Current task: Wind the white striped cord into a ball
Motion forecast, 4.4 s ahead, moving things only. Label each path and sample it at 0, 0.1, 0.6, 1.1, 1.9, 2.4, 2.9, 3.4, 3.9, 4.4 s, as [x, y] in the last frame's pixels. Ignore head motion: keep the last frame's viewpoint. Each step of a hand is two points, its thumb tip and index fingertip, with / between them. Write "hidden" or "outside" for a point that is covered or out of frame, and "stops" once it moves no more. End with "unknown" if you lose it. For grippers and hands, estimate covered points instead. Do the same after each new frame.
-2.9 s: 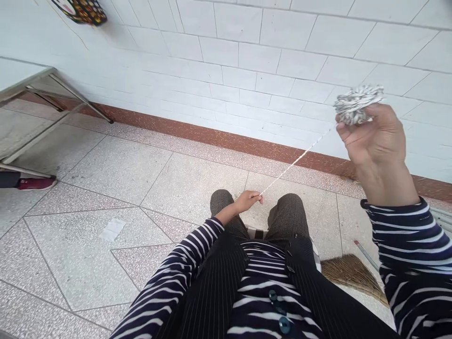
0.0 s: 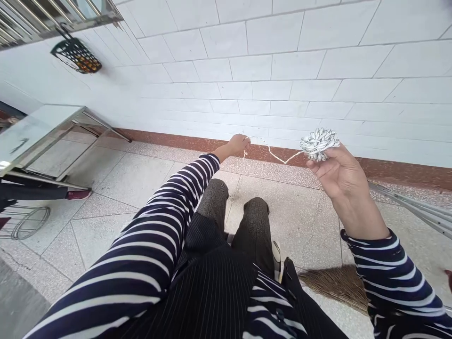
white striped cord ball: [319, 144] [321, 142] [339, 168] [300, 201] [274, 212] [257, 184] [249, 173] [259, 167] [235, 206] [255, 189]
left hand: [248, 140]/[249, 148] [249, 139]/[251, 146] [270, 104]/[272, 114] [251, 120]/[253, 128] [247, 161]/[248, 168] unknown
right hand: [321, 150]/[328, 143] [320, 147]/[328, 141] [332, 179]/[342, 168] [284, 217]/[296, 198] [265, 220]/[270, 208] [254, 187]/[262, 180] [230, 173]/[240, 165] [251, 174]/[264, 161] [229, 215]/[232, 197] [250, 193]/[263, 181]

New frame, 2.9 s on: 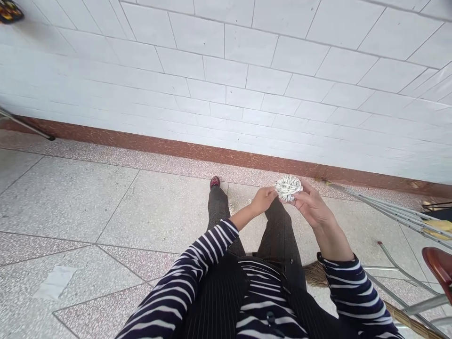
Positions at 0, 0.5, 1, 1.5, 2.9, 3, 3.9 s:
white striped cord ball: [288, 187] [291, 180] [272, 223] [291, 203] [292, 208] [299, 201] [289, 189]
left hand: [279, 194]/[283, 201] [262, 223]/[256, 231] [266, 206]/[263, 214] [277, 236]/[272, 243] [272, 215]/[267, 223] [275, 218]/[272, 227] [277, 224]/[269, 234]
right hand: [289, 191]/[287, 180] [286, 188]/[294, 174] [276, 235]/[269, 214] [294, 208]/[297, 194] [295, 217]/[296, 202] [300, 207]/[303, 198] [285, 195]/[294, 181]

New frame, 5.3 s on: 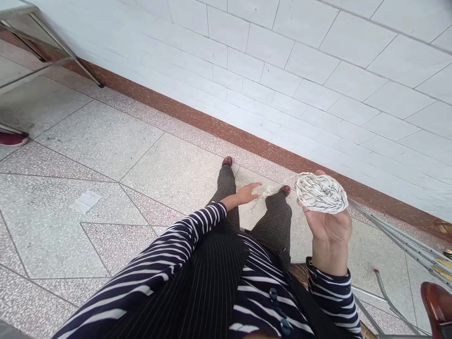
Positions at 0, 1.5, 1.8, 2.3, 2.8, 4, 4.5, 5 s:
white striped cord ball: [321, 193] [441, 218] [414, 193] [421, 202] [423, 221] [442, 200] outside outside
left hand: [259, 196]/[261, 186] [241, 165]/[243, 162] [274, 195]/[280, 186] [291, 201]/[292, 194] [277, 173]/[276, 178] [257, 158]/[254, 167] [247, 145]/[248, 153] [239, 159]/[241, 160]

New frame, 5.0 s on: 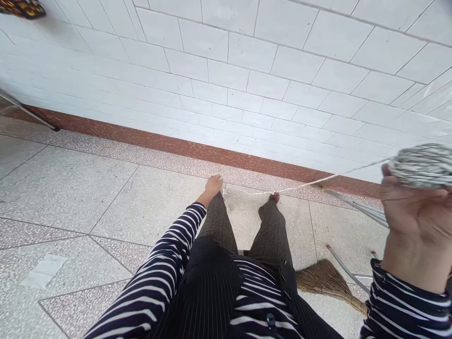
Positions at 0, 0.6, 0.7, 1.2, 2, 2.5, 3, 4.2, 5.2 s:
white striped cord ball: [422, 166] [352, 155] [364, 155] [372, 155] [297, 177] [264, 212] [291, 198] [293, 202] [280, 211]
left hand: [223, 179]/[224, 179] [263, 210]/[262, 218] [256, 212]/[255, 219] [245, 213]/[247, 209] [270, 219]/[265, 228] [262, 195]/[263, 200] [260, 226]/[257, 233] [258, 225]/[256, 232] [261, 207]/[260, 212]

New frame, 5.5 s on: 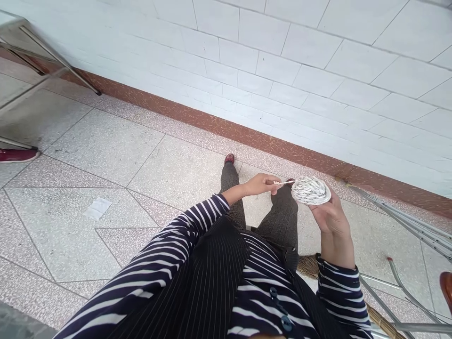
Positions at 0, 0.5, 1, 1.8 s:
white striped cord ball: [311, 190] [329, 183] [334, 182] [309, 180]
left hand: [279, 188]/[282, 189] [277, 190]/[273, 195] [268, 186]/[269, 186] [269, 203]/[263, 210]
right hand: [311, 200]/[312, 182] [328, 192]/[332, 175] [331, 192]/[333, 172] [302, 185]/[314, 179]

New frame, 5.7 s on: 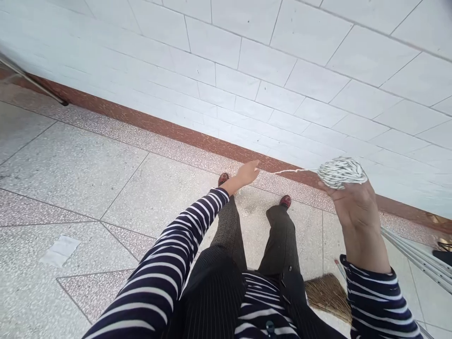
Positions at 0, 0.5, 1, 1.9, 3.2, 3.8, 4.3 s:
white striped cord ball: [342, 173] [317, 198] [299, 230] [290, 250] [325, 241] [361, 246] [399, 255]
left hand: [260, 171]/[260, 162] [291, 214]/[286, 223] [287, 247]/[280, 254] [272, 245]/[274, 244] [271, 225]/[269, 230] [266, 204]/[267, 211] [262, 194]/[262, 201]
right hand: [340, 182]/[346, 163] [316, 206]/[322, 191] [291, 233]/[297, 217] [299, 266]/[292, 238] [339, 273]/[327, 237] [372, 267]/[366, 235] [409, 266]/[406, 239]

